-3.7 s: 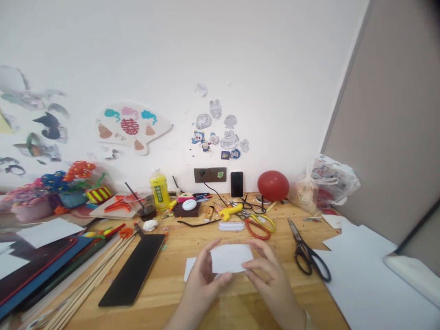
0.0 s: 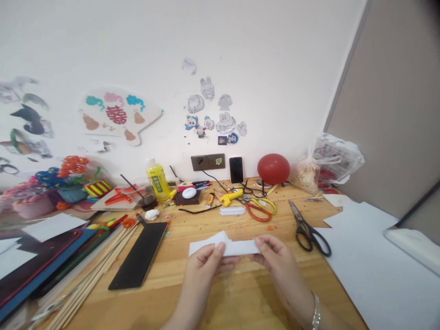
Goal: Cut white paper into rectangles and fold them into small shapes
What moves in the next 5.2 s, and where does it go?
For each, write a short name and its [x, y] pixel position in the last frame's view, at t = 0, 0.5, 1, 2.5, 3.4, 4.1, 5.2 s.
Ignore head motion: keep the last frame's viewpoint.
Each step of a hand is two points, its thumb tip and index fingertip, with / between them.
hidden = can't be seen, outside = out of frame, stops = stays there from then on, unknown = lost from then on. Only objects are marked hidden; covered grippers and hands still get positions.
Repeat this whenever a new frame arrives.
white paper rectangle: [239, 248] [238, 248] [238, 248] [253, 263] [239, 249] [238, 248] [227, 251]
left hand: [228, 243]/[230, 250] [228, 243]/[230, 250] [227, 244]/[230, 250] [238, 257]/[240, 282] [226, 248]/[227, 266] [222, 246]/[227, 261] [237, 252]/[236, 261]
right hand: [255, 239]/[253, 245] [255, 238]/[254, 244] [255, 240]/[254, 247] [243, 260]/[250, 289] [259, 241]/[259, 268] [255, 238]/[260, 260] [246, 262]/[237, 267]

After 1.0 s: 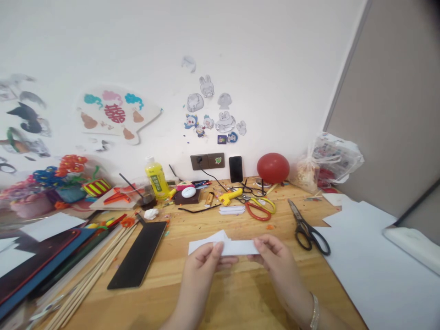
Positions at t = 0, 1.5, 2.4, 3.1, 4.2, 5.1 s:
white paper rectangle: [237, 247] [253, 262] [239, 248] [238, 247] [226, 250] [233, 253]
left hand: [227, 243]/[229, 249] [238, 256]/[240, 281] [225, 247]/[227, 265] [222, 245]/[226, 260] [237, 251]/[236, 260] [243, 279]/[242, 272]
right hand: [255, 239]/[253, 246] [243, 259]/[249, 288] [258, 240]/[258, 267] [255, 237]/[259, 259] [245, 261]/[236, 266] [240, 274]/[244, 277]

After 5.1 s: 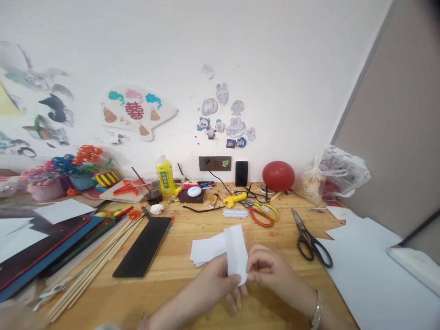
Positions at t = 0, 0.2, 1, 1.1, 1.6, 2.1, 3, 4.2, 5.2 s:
white paper rectangle: [236, 254] [235, 254] [238, 250] [238, 250] [239, 250] [243, 251] [244, 245] [246, 245] [244, 240]
left hand: [245, 280]/[245, 273] [249, 279]/[245, 273] [258, 282]/[249, 270] [257, 281]/[248, 269] [254, 275]/[248, 268] [256, 281]/[250, 266] [254, 274]/[249, 263] [256, 269]/[248, 276] [238, 256]/[237, 268]
right hand: [243, 275]/[247, 278] [243, 273]/[248, 276] [240, 263]/[246, 264] [240, 262]/[246, 263] [245, 265]/[250, 269] [244, 271]/[249, 272] [243, 262]/[247, 260] [248, 260]/[250, 256] [252, 250]/[251, 243]

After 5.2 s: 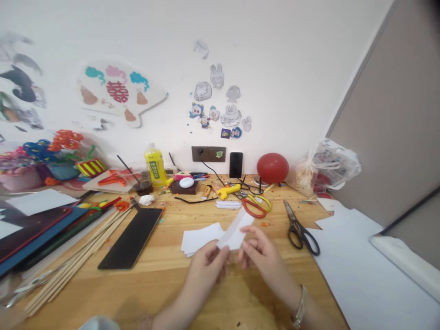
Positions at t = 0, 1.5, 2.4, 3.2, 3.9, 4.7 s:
white paper rectangle: [236, 231] [242, 288] [242, 292] [245, 295] [237, 280] [242, 274]
left hand: [230, 247]/[228, 258] [237, 254]/[229, 270] [240, 261]/[234, 275] [240, 267]/[232, 278] [233, 249]/[227, 256] [232, 251]/[230, 259]
right hand: [243, 241]/[243, 234] [237, 254]/[235, 256] [236, 255]/[233, 261] [242, 244]/[242, 256] [236, 255]/[233, 246] [239, 255]/[230, 257]

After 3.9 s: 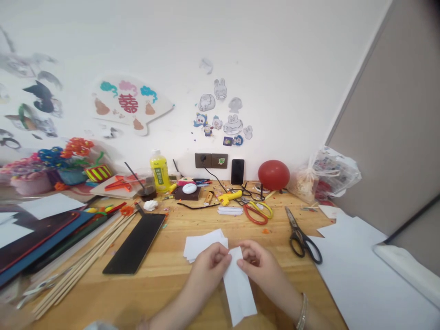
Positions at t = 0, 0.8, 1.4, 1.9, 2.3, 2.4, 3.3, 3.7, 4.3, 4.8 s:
white paper rectangle: [239, 287] [244, 280] [250, 286] [253, 293] [254, 294] [254, 293] [251, 292] [248, 288] [244, 291] [242, 257]
left hand: [235, 255]/[230, 262] [234, 257]/[233, 266] [239, 258]/[235, 271] [240, 263]/[233, 276] [238, 265]/[232, 278] [239, 265]/[234, 278] [233, 265]/[231, 279] [231, 259]/[229, 274] [236, 258]/[225, 278] [245, 268]/[240, 285]
right hand: [238, 261]/[235, 252] [241, 261]/[232, 263] [239, 258]/[243, 265] [238, 266]/[243, 273] [239, 263]/[244, 275] [239, 263]/[244, 275] [237, 271]/[240, 279] [243, 256]/[252, 275] [238, 260]/[245, 273] [254, 236]/[248, 239]

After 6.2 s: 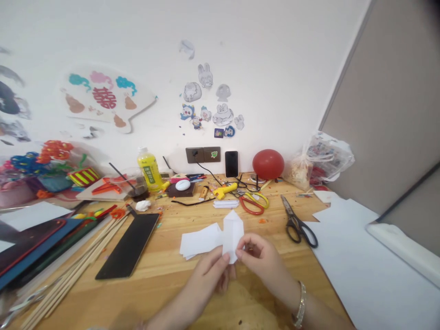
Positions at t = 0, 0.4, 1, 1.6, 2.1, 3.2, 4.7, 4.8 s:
white paper rectangle: [232, 237] [232, 235] [232, 237] [233, 238] [229, 236] [228, 284] [237, 279] [237, 278]
right hand: [235, 252]/[240, 253] [237, 249]/[240, 249] [237, 251]/[239, 252] [238, 253]/[238, 246] [236, 248]/[238, 232] [238, 262]/[225, 243] [230, 259]/[228, 255] [229, 262]/[227, 255]

